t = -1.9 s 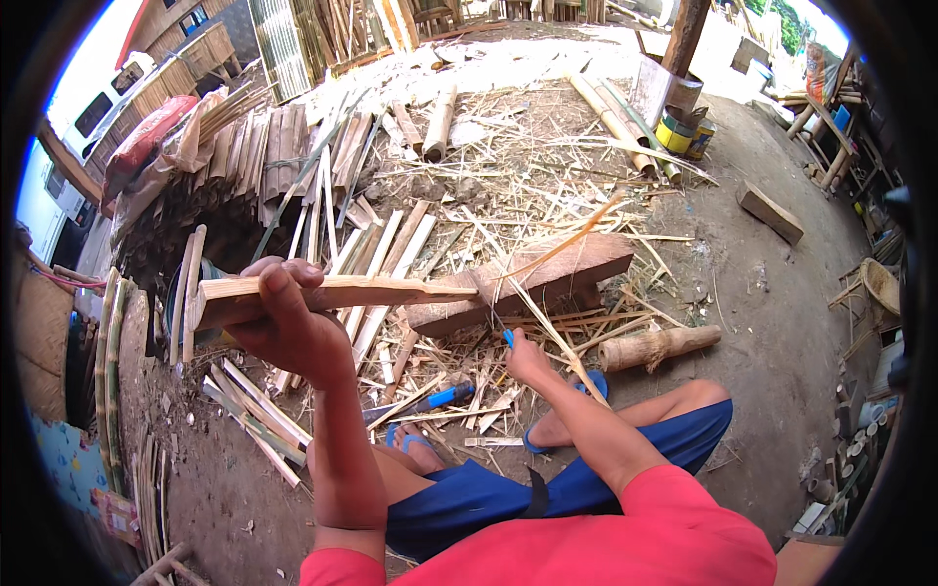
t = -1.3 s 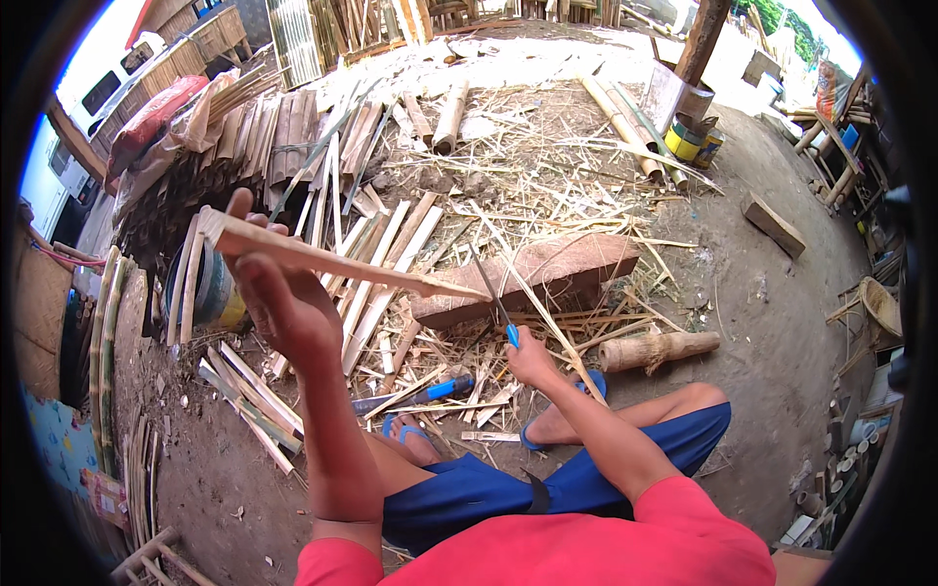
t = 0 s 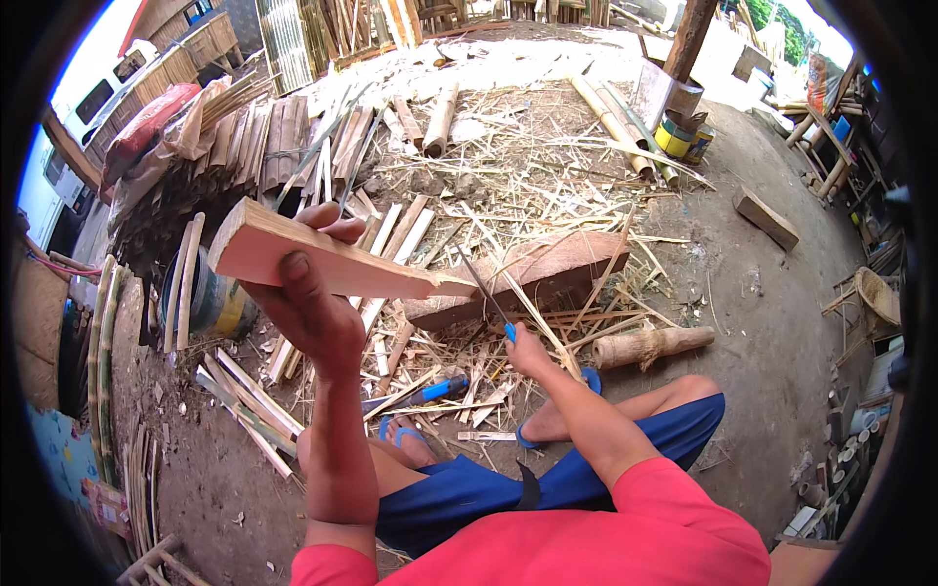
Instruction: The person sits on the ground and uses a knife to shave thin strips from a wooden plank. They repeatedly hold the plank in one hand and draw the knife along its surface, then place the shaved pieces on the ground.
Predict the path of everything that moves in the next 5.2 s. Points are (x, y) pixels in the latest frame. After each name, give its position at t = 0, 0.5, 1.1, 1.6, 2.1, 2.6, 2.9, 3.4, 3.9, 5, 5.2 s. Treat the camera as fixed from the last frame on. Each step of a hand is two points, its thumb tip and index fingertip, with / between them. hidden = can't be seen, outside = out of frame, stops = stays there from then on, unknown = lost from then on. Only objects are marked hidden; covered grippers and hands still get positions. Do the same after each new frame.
long knife with blue handle: (488, 294) (434, 170) (439, 256) (439, 198) (457, 284) (488, 305) (438, 290) (491, 308) (563, 257) (415, 268) (481, 297)
pale split bamboo slat: (356, 271) (386, 255) (390, 243) (398, 224) (389, 263) (367, 275) (368, 269) (347, 267) (392, 198) (347, 260) (344, 265)
left hand: (287, 256)/(261, 219) (350, 185)/(287, 154) (376, 163)/(293, 130) (411, 170)/(321, 119) (355, 239)/(279, 172) (329, 270)/(324, 223) (341, 251)/(315, 218) (358, 250)/(320, 234) (331, 217)/(319, 209) (315, 223)/(317, 240) (316, 231)/(316, 247)
right hand: (503, 338)/(512, 329) (477, 322)/(489, 285) (472, 314)/(486, 304) (487, 319)/(500, 286) (472, 321)/(485, 312) (508, 344)/(518, 338) (475, 349)/(481, 326) (515, 349)/(523, 340) (574, 307)/(583, 305) (451, 336)/(454, 310) (487, 333)/(496, 322)

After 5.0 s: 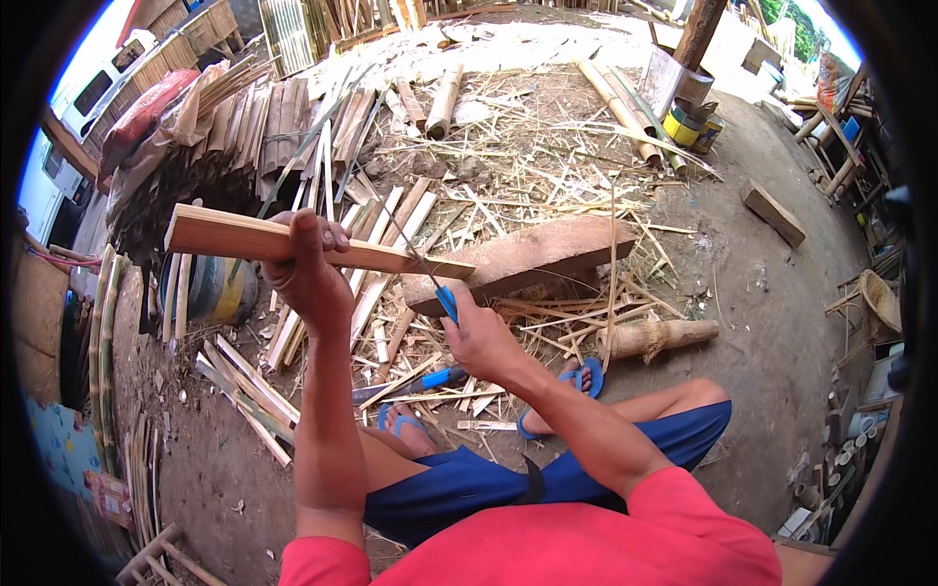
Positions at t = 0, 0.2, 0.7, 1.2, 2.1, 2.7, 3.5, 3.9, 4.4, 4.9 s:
long knife with blue handle: (415, 255) (483, 284) (468, 280) (491, 294) (482, 269) (446, 266) (412, 260) (468, 279) (485, 289) (424, 289)
pale split bamboo slat: (340, 251) (337, 256) (334, 260) (323, 271) (337, 261) (332, 265) (343, 269) (330, 273) (315, 246) (248, 253)
left hand: (305, 212)/(309, 230) (306, 220)/(307, 236) (289, 228)/(298, 239) (247, 255)/(264, 225) (271, 239)/(285, 233) (266, 243)/(284, 244) (298, 238)/(296, 231) (296, 244)/(288, 233) (405, 248)/(375, 233) (316, 302)/(306, 307)
right hand: (451, 327)/(455, 300) (489, 322)/(499, 311) (484, 322)/(493, 308) (509, 338)/(519, 329) (487, 300)/(487, 307) (474, 328)/(479, 316) (442, 329)/(449, 305) (483, 331)/(492, 321) (504, 340)/(510, 333) (465, 344)/(470, 334)

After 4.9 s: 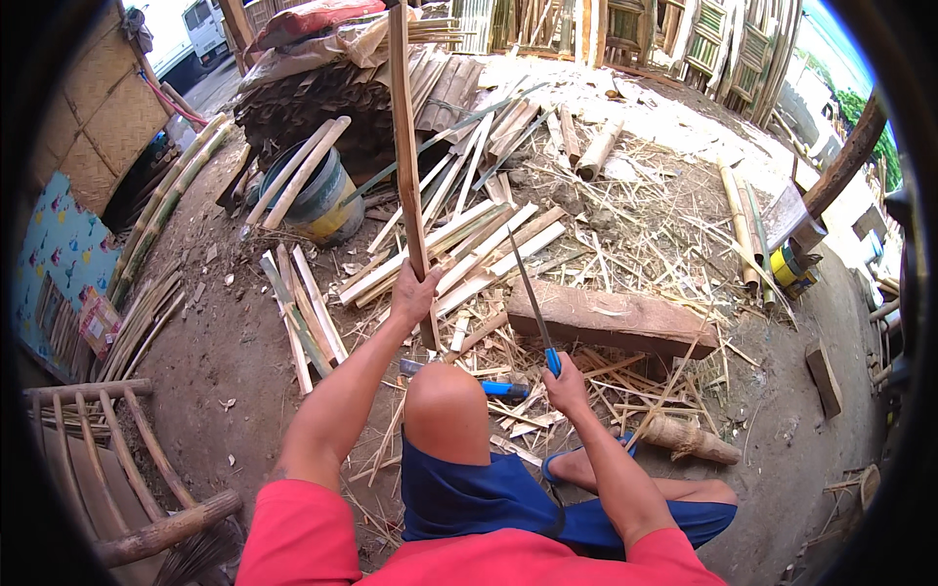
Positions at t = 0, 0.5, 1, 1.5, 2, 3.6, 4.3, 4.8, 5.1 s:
long knife with blue handle: (535, 305) (446, 345) (458, 342) (478, 339) (501, 335) (625, 266) (606, 256) (565, 242) (591, 302)
pale split bamboo slat: (409, 190) (334, 332) (319, 345) (328, 309) stops
split bamboo slat with green skin: (481, 252) (481, 252) (481, 252) (481, 252) (478, 268) (568, 277) (562, 264) (550, 251) (551, 244)
left hand: (444, 267)/(428, 267) (370, 377)/(356, 378) (357, 378)/(347, 382) (423, 331)/(419, 312) (433, 335)/(423, 322) (659, 266)/(605, 209) (653, 256)/(601, 198) (595, 208)/(586, 172) (616, 200)/(598, 171)
right hand: (547, 370)/(554, 363) (481, 382)/(487, 368) (487, 385)/(494, 375) (502, 395)/(509, 390) (515, 394)/(520, 391) (628, 374)/(645, 355) (604, 370)/(618, 354) (572, 364)/(589, 345) (586, 362)/(596, 359)

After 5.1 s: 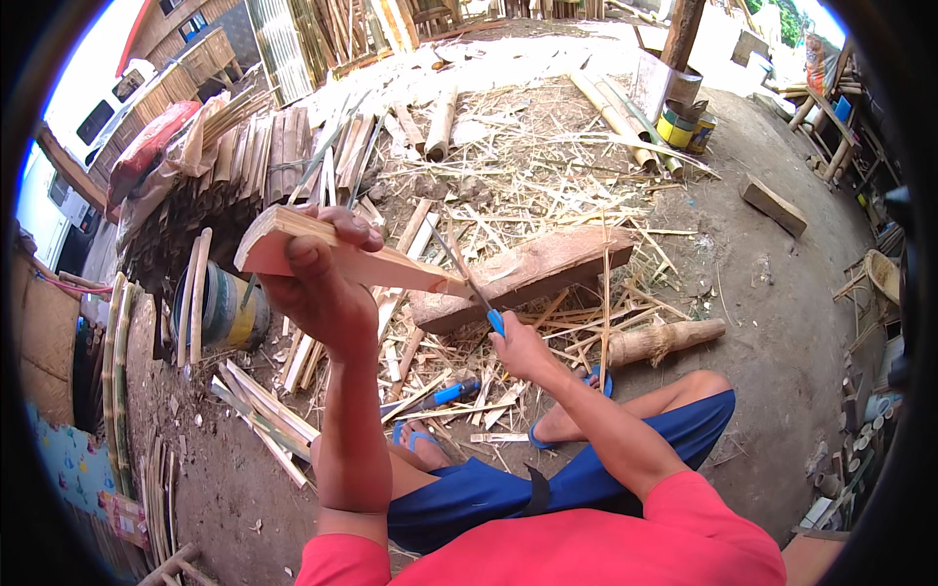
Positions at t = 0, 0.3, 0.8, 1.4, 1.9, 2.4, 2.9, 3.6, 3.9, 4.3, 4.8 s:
long knife with blue handle: (471, 280) (457, 286) (455, 285) (471, 294) (395, 240) (415, 258) (374, 245) (480, 297) (460, 306) (479, 288) (450, 213)
split bamboo slat with green skin: (374, 265) (376, 279) (346, 285) (356, 271) (378, 271) (371, 272) (359, 269) (340, 286) (339, 286) (335, 292) (374, 264)
left hand: (292, 248)/(306, 211) (279, 264)/(289, 226) (230, 286)/(249, 247) (267, 263)/(257, 227) (332, 232)/(289, 226) (331, 235)/(280, 235) (301, 228)/(263, 229) (270, 259)/(247, 261) (261, 250)/(237, 257) (253, 258)/(225, 232) (314, 240)/(256, 184)
right hand: (495, 337)/(506, 328) (477, 339)/(487, 319) (491, 344)/(500, 333) (496, 349)/(503, 335) (466, 340)/(477, 313) (466, 345)/(476, 322) (455, 343)/(465, 321) (497, 343)/(509, 336) (482, 351)/(490, 341) (514, 339)/(519, 330) (511, 337)/(522, 304)

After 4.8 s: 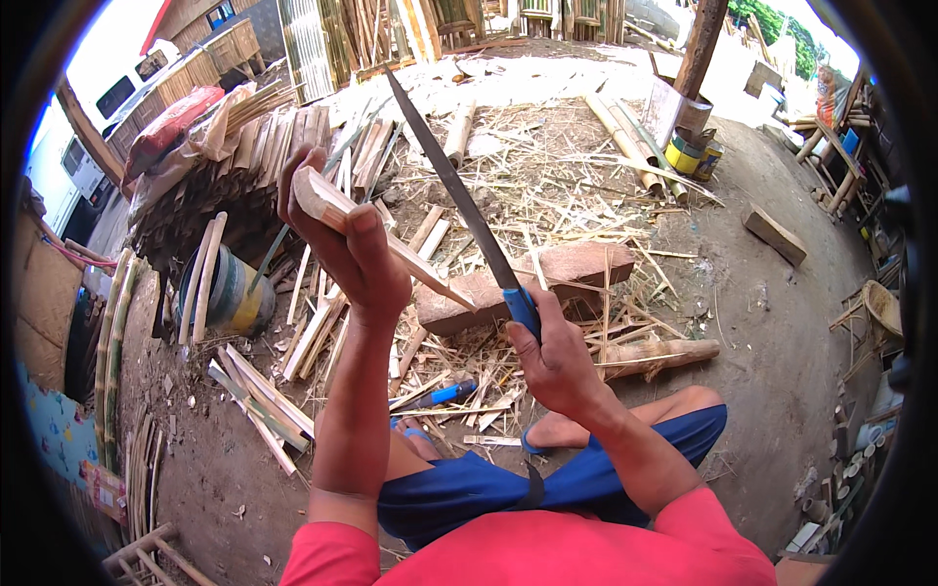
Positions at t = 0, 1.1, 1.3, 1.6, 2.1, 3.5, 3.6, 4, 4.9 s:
long knife with blue handle: (469, 209) (429, 279) (418, 268) (467, 304) (479, 305) (513, 314) (510, 309) (442, 272) (483, 288)
split bamboo slat with green skin: (396, 249) (378, 266) (382, 266) (379, 268) (366, 263) (386, 219) (381, 221) (377, 263) (385, 254)
left hand: (359, 208)/(307, 158) (337, 234)/(297, 197) (339, 222)/(307, 200) (334, 221)/(299, 201) (351, 236)/(319, 213) (430, 246)/(420, 232) (396, 222)/(385, 208) (357, 228)/(342, 238) (373, 225)/(357, 233)
right hand: (516, 326)/(528, 297) (466, 338)/(475, 322) (449, 335)/(455, 310) (483, 343)/(491, 331) (493, 344)/(502, 336) (521, 365)/(532, 355) (519, 362)/(528, 350) (467, 334)/(476, 308) (494, 336)/(502, 328)

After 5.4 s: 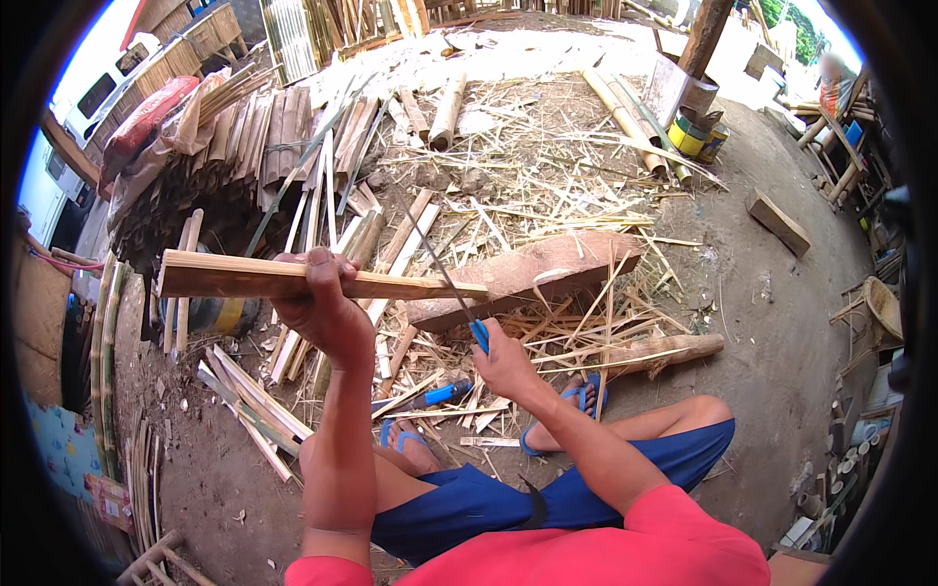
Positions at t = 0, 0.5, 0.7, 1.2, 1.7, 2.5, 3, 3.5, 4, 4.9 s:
long knife with blue handle: (454, 290) (495, 299) (493, 300) (462, 290) (489, 285) (405, 269) (426, 283) (491, 304) (398, 323) (372, 380)
split bamboo slat with green skin: (349, 284) (339, 266) (344, 270) (362, 292) (351, 289) (343, 290) (336, 272) (329, 246) (275, 345) (279, 419)
left hand: (320, 253)/(307, 266) (274, 264)/(270, 219) (274, 267)/(279, 221) (350, 275)/(340, 262) (320, 271)/(317, 262) (312, 254)/(309, 244) (357, 246)/(344, 237) (414, 260)/(386, 250) (308, 373)/(299, 372) (333, 449)/(328, 451)
right hand: (481, 355)/(489, 342) (509, 357)/(518, 345) (505, 356)/(515, 348) (477, 345)/(487, 320) (501, 335)/(510, 326) (463, 347)/(471, 328) (470, 356)/(479, 340) (512, 362)/(521, 354) (449, 367)/(459, 357) (419, 406)/(423, 391)

